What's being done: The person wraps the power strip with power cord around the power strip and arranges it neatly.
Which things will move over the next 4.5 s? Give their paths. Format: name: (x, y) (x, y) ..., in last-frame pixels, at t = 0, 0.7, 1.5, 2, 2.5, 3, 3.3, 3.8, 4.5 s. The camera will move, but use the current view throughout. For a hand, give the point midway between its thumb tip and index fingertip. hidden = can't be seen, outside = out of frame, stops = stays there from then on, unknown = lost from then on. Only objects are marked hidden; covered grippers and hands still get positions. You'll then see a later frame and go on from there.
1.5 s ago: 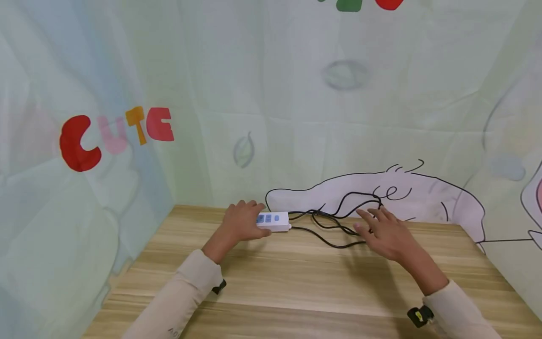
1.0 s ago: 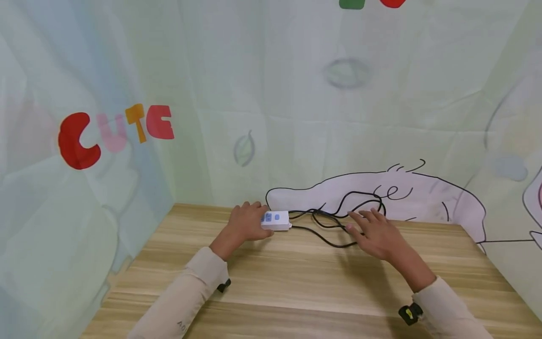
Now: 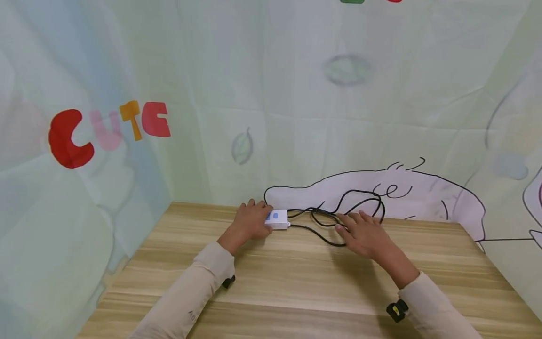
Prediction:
white power strip with black cord: (274, 218) (277, 218) (283, 210) (288, 208) (293, 205) (299, 202) (301, 200) (292, 197) (296, 209)
left hand: (261, 218) (264, 217) (272, 211) (279, 209) (286, 204) (293, 201) (294, 200) (281, 197) (280, 207)
right hand: (326, 220) (319, 219) (315, 207) (319, 201) (314, 202) (312, 212) (305, 209) (297, 217) (301, 219)

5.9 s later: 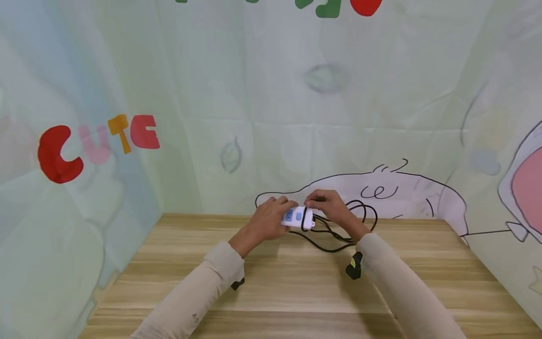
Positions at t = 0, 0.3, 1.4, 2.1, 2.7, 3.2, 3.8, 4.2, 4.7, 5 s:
white power strip with black cord: (295, 217) (296, 218) (299, 207) (295, 207) (293, 200) (291, 200) (290, 202) (289, 199) (286, 201) (288, 205)
left hand: (283, 215) (285, 216) (289, 208) (284, 206) (281, 201) (278, 201) (277, 202) (274, 201) (272, 202) (274, 205)
right hand: (295, 203) (297, 202) (299, 206) (294, 220) (294, 222) (294, 221) (295, 223) (298, 222) (300, 214) (297, 209)

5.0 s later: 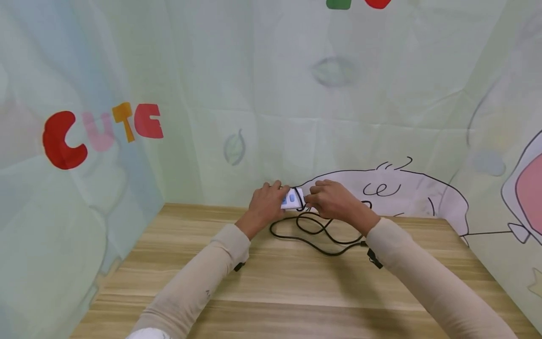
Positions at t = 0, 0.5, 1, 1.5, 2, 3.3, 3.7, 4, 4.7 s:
white power strip with black cord: (290, 199) (293, 203) (295, 207) (297, 206) (300, 202) (299, 188) (296, 185) stops
left hand: (276, 199) (281, 201) (286, 206) (286, 207) (291, 203) (286, 188) (282, 185) stops
right hand: (299, 203) (294, 200) (292, 196) (293, 190) (299, 189) (294, 207) (292, 203) (294, 207) (298, 205)

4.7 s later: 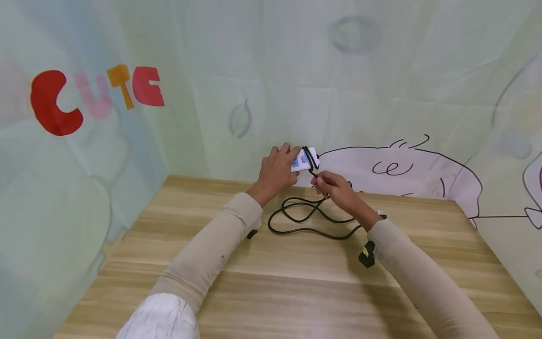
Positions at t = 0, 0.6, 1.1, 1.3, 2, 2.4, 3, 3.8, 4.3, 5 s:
white power strip with black cord: (302, 160) (304, 167) (303, 177) (303, 181) (304, 185) (306, 185) (302, 177) (308, 173) (305, 172) (303, 168)
left hand: (288, 161) (289, 168) (291, 175) (293, 179) (300, 187) (302, 186) (295, 179) (302, 176) (299, 175) (296, 171)
right hand: (304, 181) (302, 183) (304, 183) (305, 185) (297, 175) (299, 167) (308, 167) (308, 168) (309, 170) (303, 172)

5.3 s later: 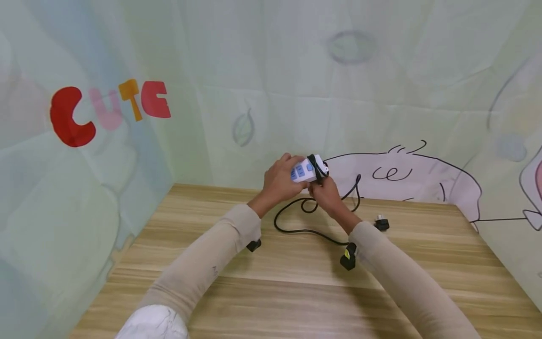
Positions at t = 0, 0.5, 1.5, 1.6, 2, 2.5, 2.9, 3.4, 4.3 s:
white power strip with black cord: (306, 169) (302, 169) (289, 171) (290, 173) (295, 185) (301, 193) (303, 193) (304, 185) (303, 182)
left hand: (296, 172) (292, 170) (276, 170) (276, 172) (284, 183) (290, 190) (292, 193) (294, 186) (290, 182)
right hand: (298, 182) (298, 181) (284, 212) (286, 211) (298, 179) (301, 166) (301, 175) unknown

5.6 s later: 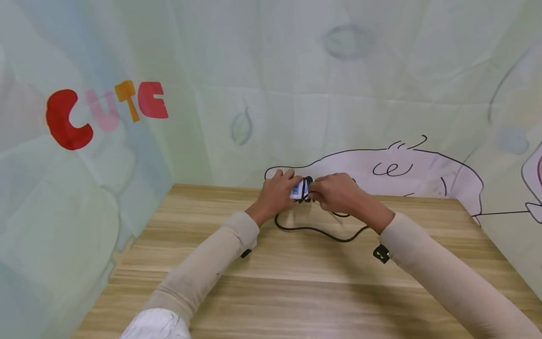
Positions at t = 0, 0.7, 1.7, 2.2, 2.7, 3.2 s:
white power strip with black cord: (299, 189) (309, 189) (309, 173) (306, 173) (304, 172) (298, 177)
left hand: (289, 188) (295, 188) (297, 174) (294, 175) (291, 173) (283, 178)
right hand: (302, 197) (304, 172) (311, 175) (303, 186) (300, 189) (302, 197)

